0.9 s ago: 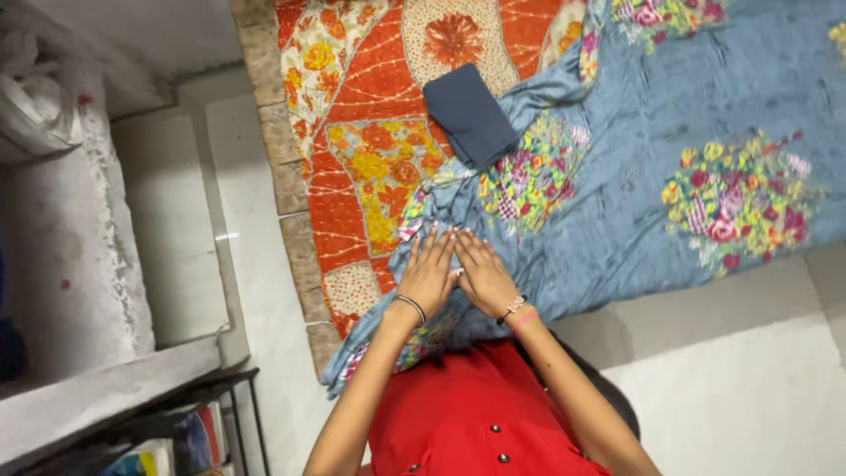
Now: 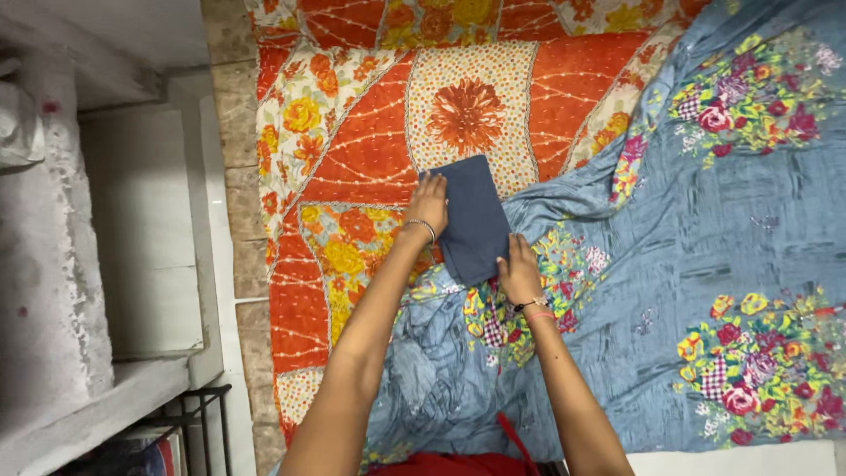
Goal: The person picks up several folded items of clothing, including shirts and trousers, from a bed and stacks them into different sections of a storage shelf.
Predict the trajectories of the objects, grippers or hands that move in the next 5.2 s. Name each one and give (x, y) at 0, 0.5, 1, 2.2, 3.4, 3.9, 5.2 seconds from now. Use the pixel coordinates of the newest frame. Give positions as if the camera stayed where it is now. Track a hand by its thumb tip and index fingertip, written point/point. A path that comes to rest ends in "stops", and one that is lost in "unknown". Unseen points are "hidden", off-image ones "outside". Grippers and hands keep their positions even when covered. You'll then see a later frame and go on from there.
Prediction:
folded blue-grey garment: (469, 219) (475, 221) (455, 263) (320, 405) (78, 306) outside outside
left hand: (444, 202)/(441, 178) (455, 189)/(439, 172) (402, 250)/(392, 246) outside outside outside outside
right hand: (497, 260)/(511, 234) (502, 260)/(515, 255) (507, 277)/(506, 264) (351, 415)/(338, 383) outside outside outside

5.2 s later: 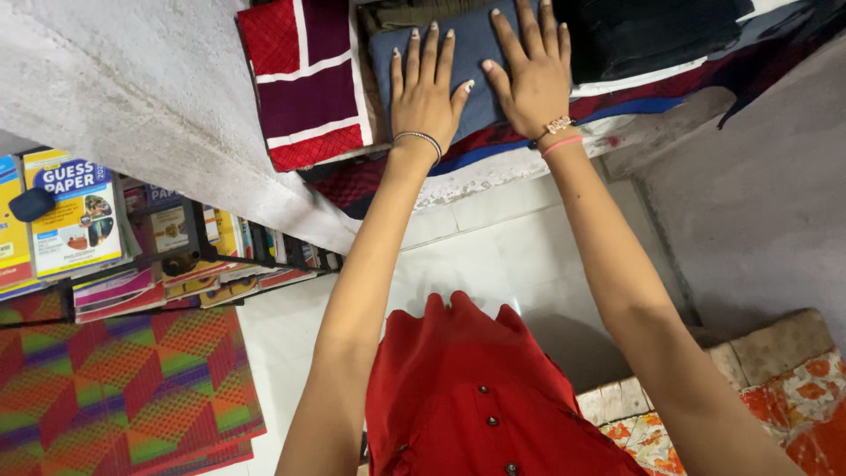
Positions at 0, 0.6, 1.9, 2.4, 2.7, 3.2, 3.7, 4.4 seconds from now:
folded blue-grey garment: (472, 66) (484, 75) (501, 134) (501, 134) hidden hidden hidden hidden
left hand: (469, 84)/(447, 32) (482, 83)/(455, 30) (466, 289)/(490, 254) outside/(462, 451) outside outside outside outside
right hand: (485, 63)/(497, 13) (495, 62)/(504, 13) (471, 288)/(501, 255) (432, 475)/(471, 455) outside outside outside outside

